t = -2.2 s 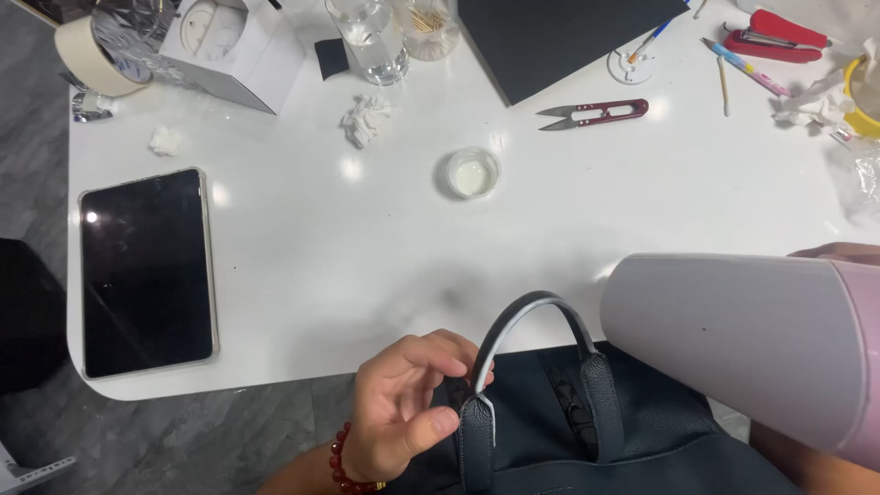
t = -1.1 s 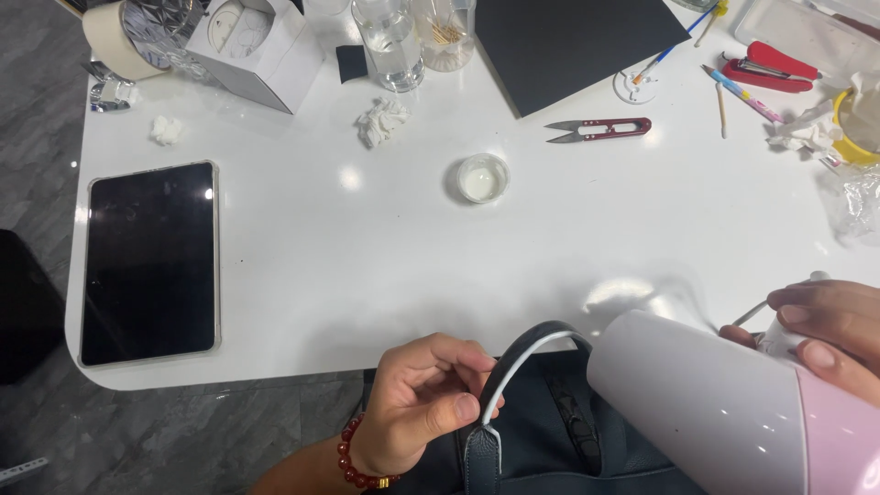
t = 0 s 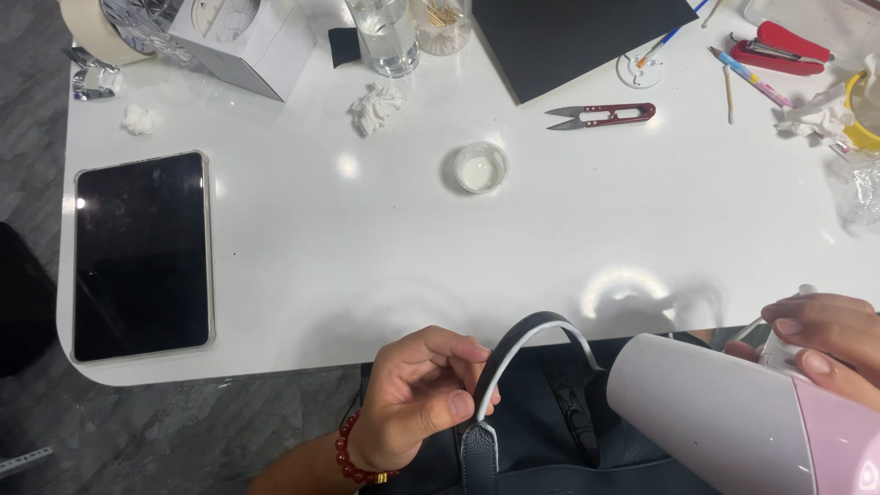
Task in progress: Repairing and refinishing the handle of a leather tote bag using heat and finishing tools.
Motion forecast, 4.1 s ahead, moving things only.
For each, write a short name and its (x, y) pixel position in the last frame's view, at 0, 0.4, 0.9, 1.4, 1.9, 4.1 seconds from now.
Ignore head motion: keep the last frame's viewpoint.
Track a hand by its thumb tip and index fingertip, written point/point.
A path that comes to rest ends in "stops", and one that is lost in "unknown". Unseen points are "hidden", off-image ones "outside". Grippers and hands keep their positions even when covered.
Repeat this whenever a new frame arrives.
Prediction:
pink and white hair dryer: (753, 424) (743, 408) (697, 410) (728, 364) (684, 424) outside
dark navy leather tote bag: (557, 433) (558, 433) (529, 447) (531, 441) (513, 446) (580, 443)
left hand: (466, 396)/(484, 360) (468, 399)/(487, 362) (468, 393)/(490, 358) (468, 388)/(488, 353) (469, 381)/(491, 347) (524, 431)/(534, 371)
right hand: (734, 385)/(801, 338) (743, 370)/(795, 312) (695, 358)/(756, 298) (722, 355)/(731, 295) (673, 364)/(721, 335) (836, 341)/outside

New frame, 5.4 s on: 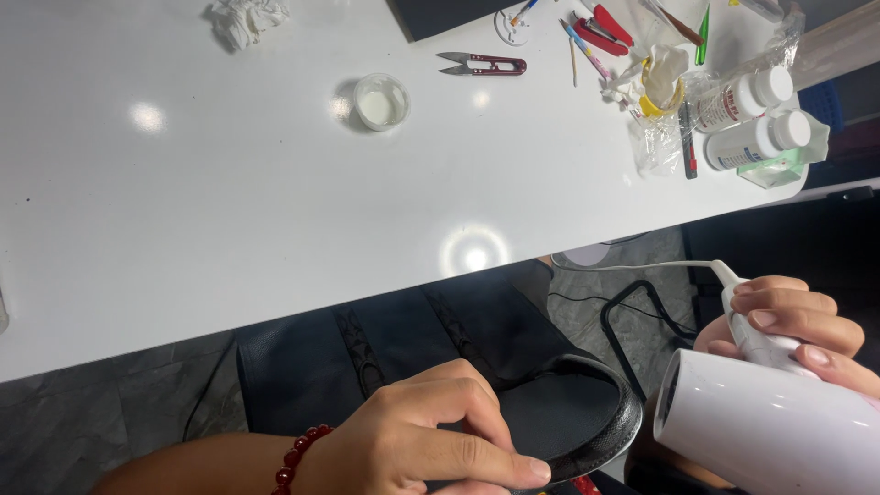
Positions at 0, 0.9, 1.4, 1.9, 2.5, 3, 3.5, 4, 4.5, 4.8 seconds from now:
pink and white hair dryer: (784, 429) (752, 423) (724, 435) (724, 441) (705, 419) (655, 426) (666, 438) (654, 422) (691, 444) (718, 459)
dark navy leather tote bag: (488, 351) (503, 363) (530, 396) (536, 396) (533, 395) (524, 389) (524, 385) (519, 382) (580, 434) (610, 445)
left hand: (515, 490)/(534, 475) (517, 484)/(543, 452) (511, 467)/(529, 432) (517, 475)/(536, 445) (516, 473)/(533, 442) (511, 464)/(530, 426) (514, 462)/(532, 418) (508, 461)/(522, 413) (488, 447)/(516, 363) (540, 366)/(550, 361)
right hand: (696, 311)/(780, 319) (722, 346)/(787, 347) (693, 366)/(776, 377) (680, 367)/(766, 359) (690, 385)/(751, 354) (690, 401)/(714, 403) (652, 373)/(720, 406) (654, 369)/(700, 349) unknown

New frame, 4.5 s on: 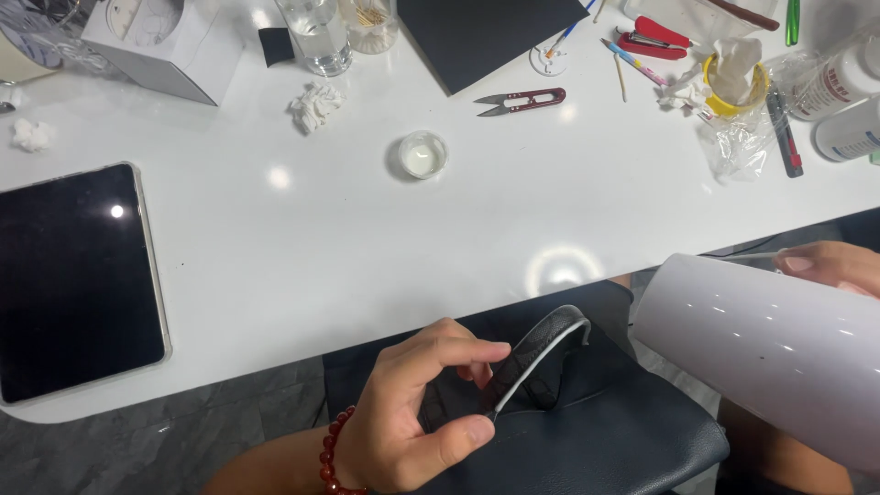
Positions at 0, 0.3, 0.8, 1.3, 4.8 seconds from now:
pink and white hair dryer: (760, 462) (789, 479) outside outside (657, 316)
dark navy leather tote bag: (564, 419) (601, 434) (604, 423) (603, 433) (536, 363)
left hand: (478, 426)/(503, 352) (526, 356)/(545, 354) outside outside (487, 252)/(476, 230)

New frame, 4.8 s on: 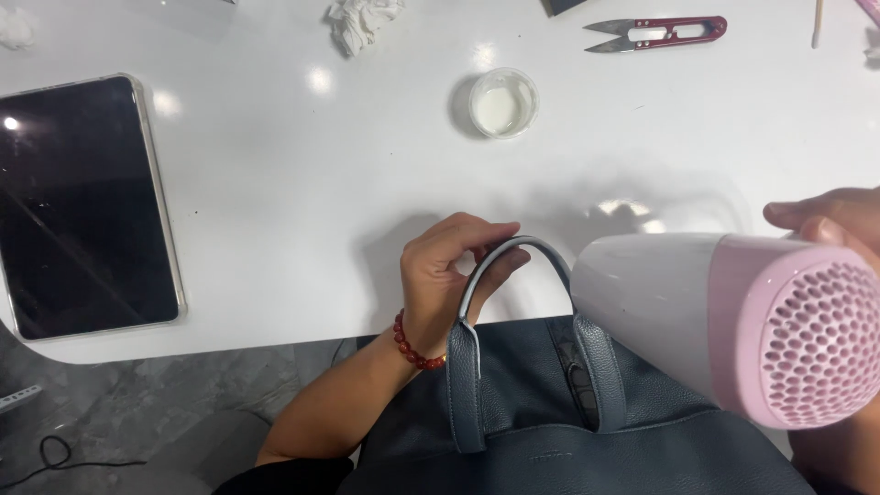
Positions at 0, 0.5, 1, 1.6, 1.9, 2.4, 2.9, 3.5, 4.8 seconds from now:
pink and white hair dryer: (729, 316) (704, 280) (657, 212) (526, 214) (547, 177) (530, 192) (521, 203) (580, 213) hidden
left hand: (526, 253)/(516, 225) (513, 249)/(497, 234) (395, 249)/(380, 268) (397, 288)/(401, 286) (399, 302)/(398, 305) (403, 302)/(398, 312) (400, 298)/(394, 306) stops

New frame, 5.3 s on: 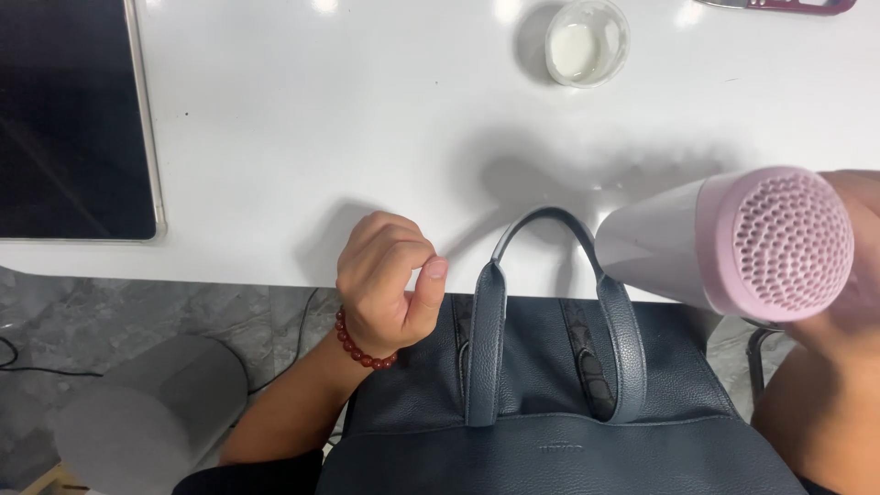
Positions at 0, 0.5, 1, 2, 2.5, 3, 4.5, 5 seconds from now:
pink and white hair dryer: hidden (664, 220) (573, 188) (578, 221) (571, 189) (617, 139) (744, 309) (773, 282)
left hand: (442, 254)/(431, 263) (462, 276)/(450, 273) (452, 276)/(443, 277) (480, 311)/(482, 313) (481, 313)/(481, 314) (470, 300)/(467, 316) (476, 283)/(472, 287) (469, 263)/(462, 268)

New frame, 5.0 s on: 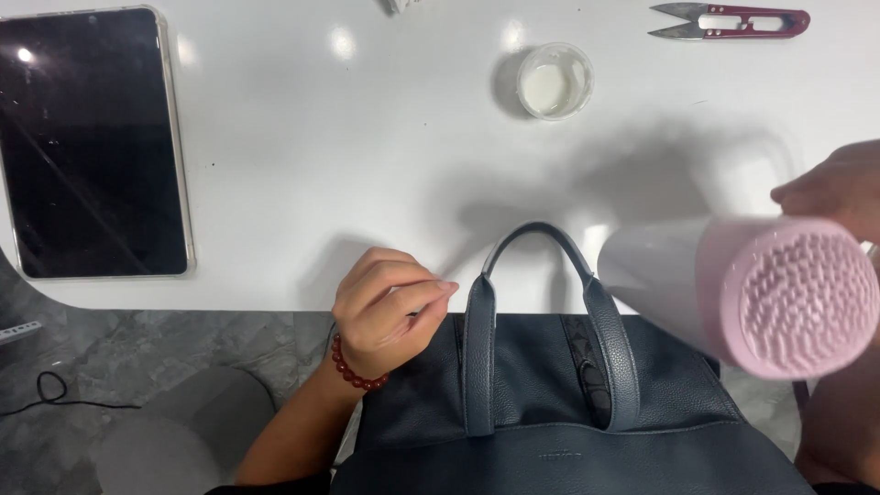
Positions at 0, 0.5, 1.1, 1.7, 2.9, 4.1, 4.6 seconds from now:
pink and white hair dryer: (743, 289) (683, 219) (558, 203) (602, 177) (597, 179) (837, 168) outside
left hand: (453, 281)/(445, 287) (443, 278)/(438, 275) (437, 275)/(429, 273) (434, 272)/(432, 272) (446, 306)/(442, 303) (465, 331)/(460, 312) (466, 315)/(459, 297)
right hand: (753, 307)/(766, 232) (687, 237)/(735, 169) (602, 180)/(625, 154) (633, 172)/(665, 141) (643, 180)/(667, 145) (863, 254)/(874, 231) outside

